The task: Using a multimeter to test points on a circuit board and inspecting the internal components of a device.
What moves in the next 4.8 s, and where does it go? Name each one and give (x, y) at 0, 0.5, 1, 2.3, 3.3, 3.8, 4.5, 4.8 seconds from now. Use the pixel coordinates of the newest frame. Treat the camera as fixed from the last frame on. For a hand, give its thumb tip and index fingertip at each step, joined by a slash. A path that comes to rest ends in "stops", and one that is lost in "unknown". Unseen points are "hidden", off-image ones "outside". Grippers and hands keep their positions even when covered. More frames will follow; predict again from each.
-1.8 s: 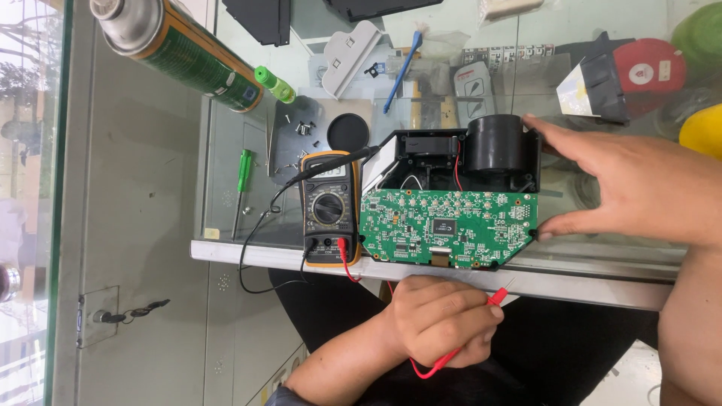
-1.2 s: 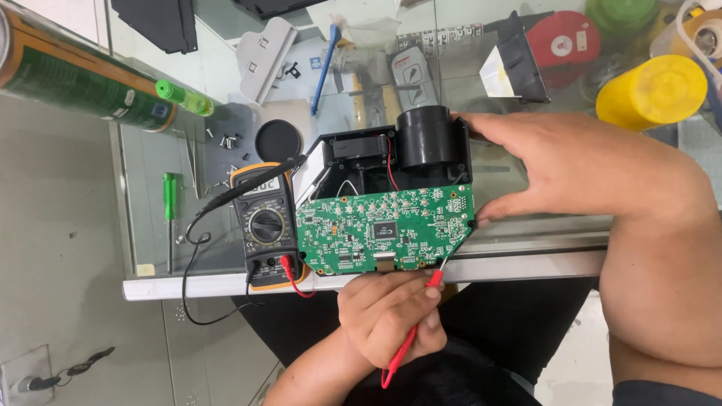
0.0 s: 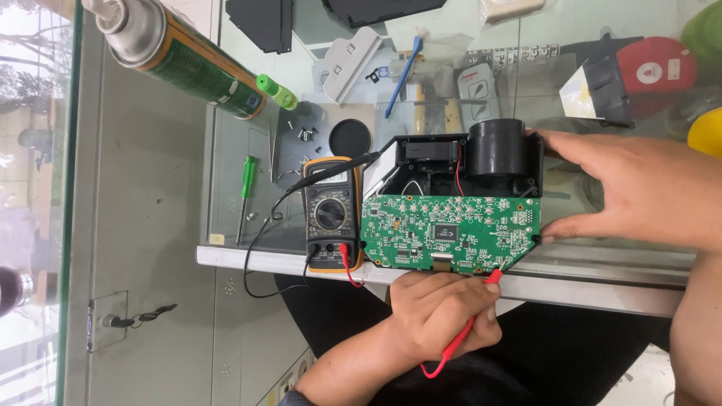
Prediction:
red multimeter probe: (472, 317) (471, 318) (471, 317) (472, 318) (474, 315) (485, 315) stops

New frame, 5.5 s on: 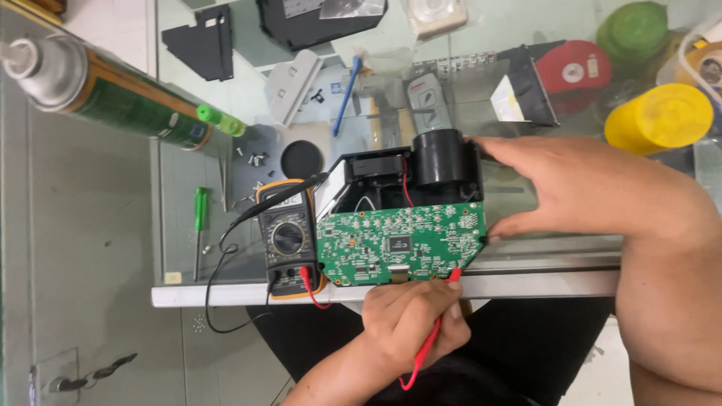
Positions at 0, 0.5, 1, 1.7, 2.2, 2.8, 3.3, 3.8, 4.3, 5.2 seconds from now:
red multimeter probe: (438, 319) (439, 320) (439, 319) (438, 320) (440, 322) (440, 323) (442, 324) (440, 322) (432, 336) (97, 254)
black multimeter probe: (283, 195) (283, 195) (283, 195) (283, 195) (283, 195) (283, 195) (283, 195) (283, 195) (283, 195) (219, 179)
left hand: (451, 299)/(453, 294) (452, 299)/(451, 296) (451, 300)/(451, 297) (447, 301)/(448, 296) (451, 298)/(451, 300) (452, 299)/(453, 298) (454, 303)/(455, 299) (444, 301)/(450, 296) (446, 329)/(455, 319) (166, 226)/(164, 220)

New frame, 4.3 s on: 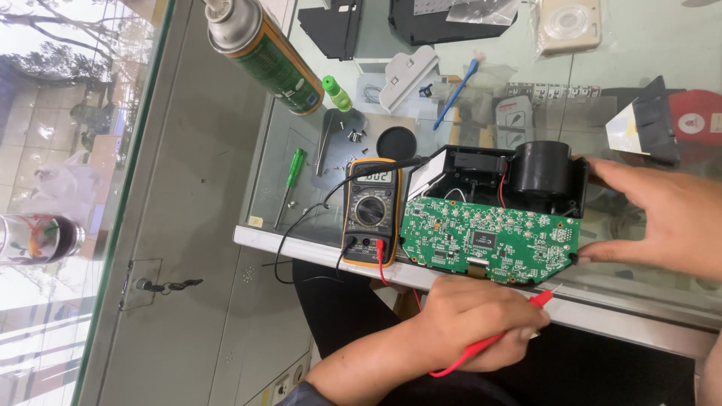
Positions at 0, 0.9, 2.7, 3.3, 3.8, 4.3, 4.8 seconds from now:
red multimeter probe: (504, 327) (260, 151) hidden hidden (307, 224) stops
black multimeter probe: (384, 167) (348, 133) (314, 169) stops
left hand: (525, 322)/(537, 314) (311, 155)/(310, 149) (345, 208)/(353, 198) (376, 196)/(356, 204) (376, 201)/(368, 214) (372, 201)/(365, 225) (372, 205)/(362, 216)
right hand: (582, 258)/(577, 157) (574, 252)/(567, 155) (623, 272)/(608, 247) (394, 291)/(381, 267) (398, 292)/(380, 268) (399, 298)/(378, 264) (399, 301)/(379, 265)

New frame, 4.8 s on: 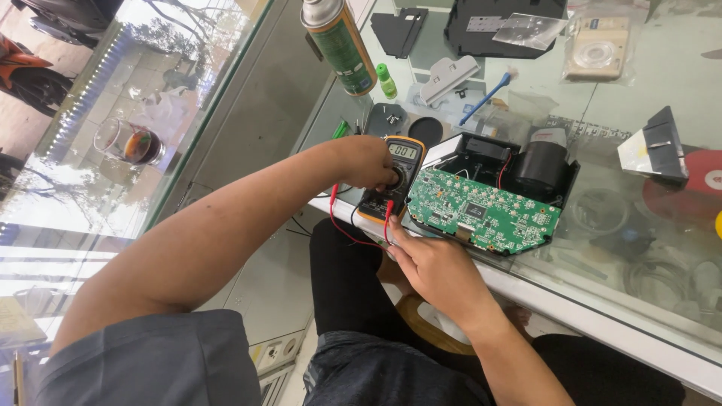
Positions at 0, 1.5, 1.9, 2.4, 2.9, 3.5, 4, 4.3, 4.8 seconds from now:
orange and black multimeter: (391, 178) (360, 180) (376, 184) (377, 162) stops
open black projector with green circuit board: (491, 189) (491, 189) (491, 189) (491, 189) (476, 192) stops
black and white tapered reflector: (651, 148) (651, 148) (651, 148) (651, 148) (651, 148) (649, 150) (660, 166) (646, 214) (543, 292)
left hand: (393, 177)/(383, 186) (358, 200)/(353, 195) (378, 232)/(368, 200) (408, 234)/(396, 176) (422, 230)/(403, 170) (427, 263)/(438, 258) (422, 258)/(430, 257) (440, 242)/(460, 184) (426, 232)/(456, 168)
right hand: (394, 253)/(385, 220) (406, 257)/(404, 224) (417, 310)/(409, 282) (511, 276)/(579, 213) (499, 266)/(548, 211) (644, 196)/(665, 94) (659, 203)/(669, 118) (621, 249)/(660, 174) (557, 321)/(568, 258)

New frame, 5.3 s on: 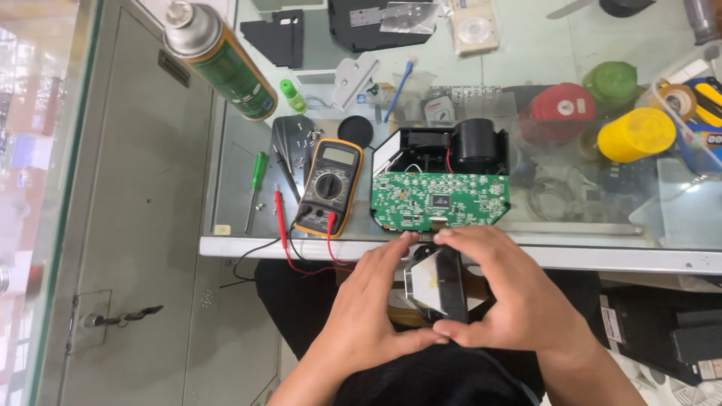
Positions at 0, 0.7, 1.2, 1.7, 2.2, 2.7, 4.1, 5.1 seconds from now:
open black projector with green circuit board: (440, 180) (440, 180) (441, 182) (439, 181) (442, 180) (442, 181) (471, 184) (471, 184)
black and white tapered reflector: (437, 283) (377, 311) (379, 305) (375, 297) (379, 295) (372, 283) (382, 225) (367, 195)
left hand: (445, 339)/(413, 237) (401, 355)/(376, 263) (401, 345)/(373, 261) (396, 334)/(355, 251) (398, 333)/(359, 253) (392, 316)/(353, 243) (394, 262)/(387, 184) (265, 205)/(245, 164)
right hand: (435, 326)/(446, 236) (424, 266)/(426, 181) (450, 239)/(436, 172) (449, 231)/(431, 175) (474, 240)/(456, 174) (476, 242)/(456, 173) (512, 268)/(547, 193) (531, 252)/(555, 192)

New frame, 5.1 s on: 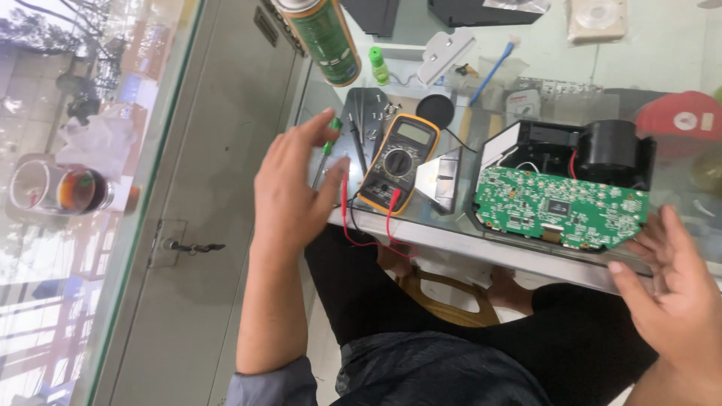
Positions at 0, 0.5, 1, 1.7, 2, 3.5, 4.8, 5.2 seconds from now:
metal tweezers: (360, 114) (360, 114) hidden hidden hidden hidden (540, 207) (563, 208)
left hand: (346, 166)/(336, 121) (335, 137)/(340, 138) (368, 111)/(352, 109) (395, 164)/(389, 163) (516, 219)/(535, 211) (539, 209)/(539, 209) (570, 224)/(576, 195) (584, 217)/(588, 210)
right hand: (616, 272)/(668, 210) (629, 267)/(670, 211) (648, 264)/(684, 212) (667, 267)/(694, 223) (587, 255)/(601, 221) (577, 231)/(578, 228) (575, 242)/(584, 230) (576, 241)/(587, 233)

